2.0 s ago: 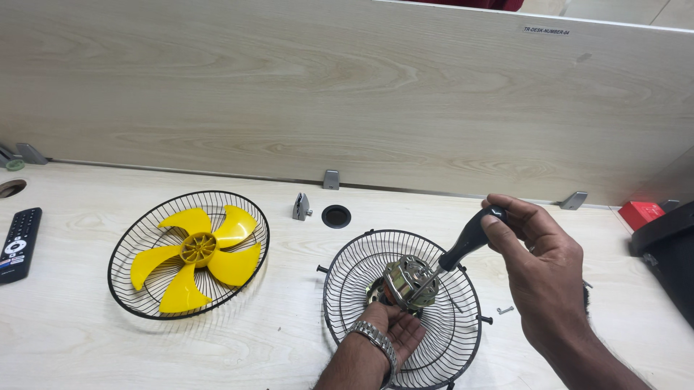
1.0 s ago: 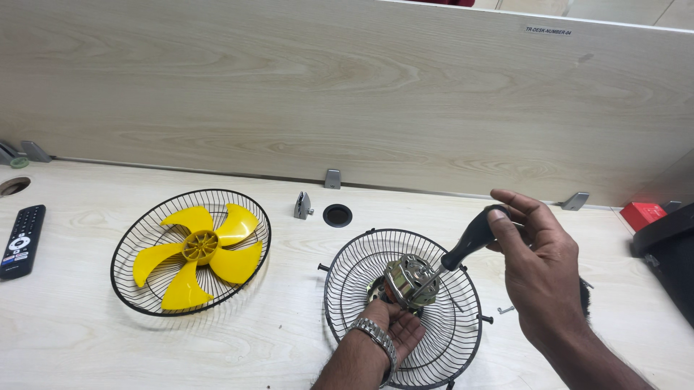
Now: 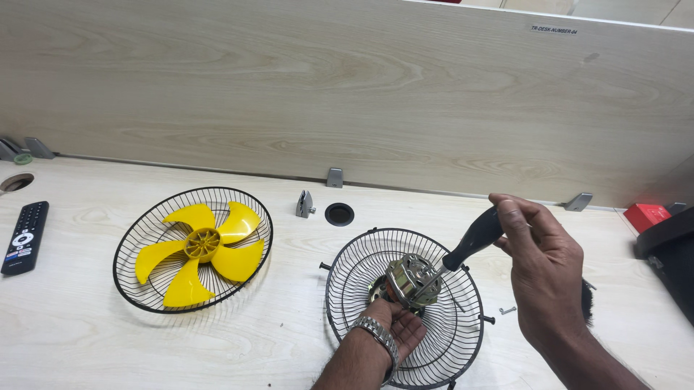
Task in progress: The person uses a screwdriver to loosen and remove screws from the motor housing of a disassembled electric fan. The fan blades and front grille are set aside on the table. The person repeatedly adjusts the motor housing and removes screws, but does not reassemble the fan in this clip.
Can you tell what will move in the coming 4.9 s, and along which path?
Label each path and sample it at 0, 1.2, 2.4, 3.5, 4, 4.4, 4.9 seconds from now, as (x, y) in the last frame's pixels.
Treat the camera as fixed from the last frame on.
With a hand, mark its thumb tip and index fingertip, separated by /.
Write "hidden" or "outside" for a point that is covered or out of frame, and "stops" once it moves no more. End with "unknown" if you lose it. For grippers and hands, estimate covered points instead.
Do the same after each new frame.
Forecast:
right hand: (508, 213)/(493, 202) (489, 223)/(494, 199) (496, 221)/(497, 202) (501, 218)/(499, 195) (498, 219)/(495, 199) (490, 224)/(493, 199) (488, 226)/(491, 200)

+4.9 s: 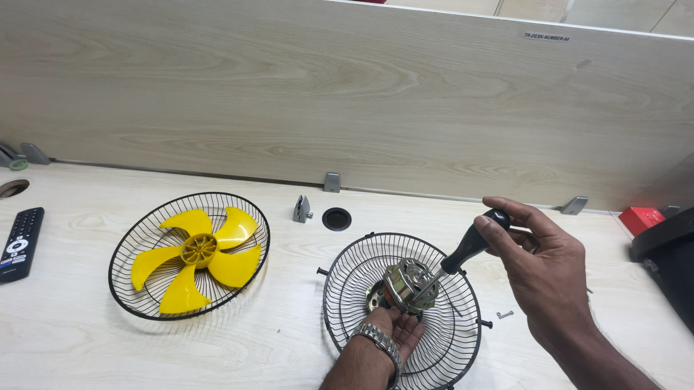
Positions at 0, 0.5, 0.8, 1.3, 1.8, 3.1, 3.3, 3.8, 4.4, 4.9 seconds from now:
left hand: (392, 312)/(404, 314) (389, 314)/(403, 316) (390, 313)/(404, 314) (392, 311)/(402, 318) (391, 294)/(404, 310) (398, 295)/(403, 308) stops
right hand: (485, 230)/(488, 205) (483, 228)/(486, 197) (481, 235)/(487, 202) (488, 230)/(491, 203) (487, 228)/(496, 198) (497, 223)/(497, 204) (502, 219)/(500, 193) (498, 222)/(505, 197) (482, 233)/(494, 206) (490, 226)/(494, 199)

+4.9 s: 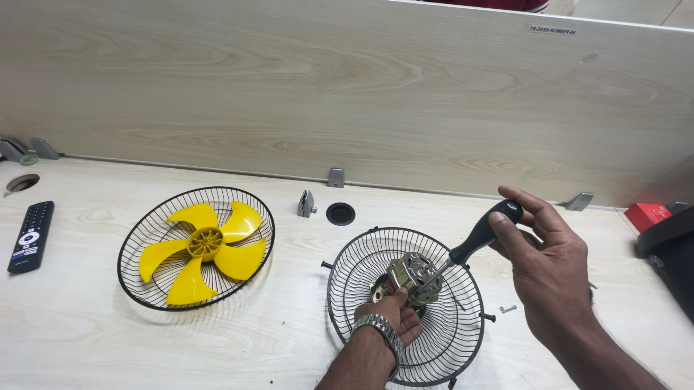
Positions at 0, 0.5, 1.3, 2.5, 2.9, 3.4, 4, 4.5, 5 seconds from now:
black-handled screwdriver: (471, 244) (474, 246) (496, 285) (429, 304) (437, 310) (436, 297) (473, 285) (548, 288) (567, 309)
long silver screw: hidden hidden hidden hidden hidden hidden hidden (503, 285) (525, 308)
left hand: (402, 291)/(405, 305) (402, 291)/(403, 307) (395, 305)/(409, 308) (394, 301)/(403, 304) (384, 298)/(398, 300) (385, 292)/(400, 295) (408, 295)/(415, 299) (480, 303)/(484, 306) (515, 304)/(517, 308)
right hand: (497, 222)/(501, 195) (508, 218)/(513, 190) (492, 245)/(492, 226) (426, 311)/(428, 314) (429, 316)/(429, 306) (427, 302)/(434, 303) (449, 285)/(454, 286) (515, 289)/(517, 293) (541, 313)/(538, 320)

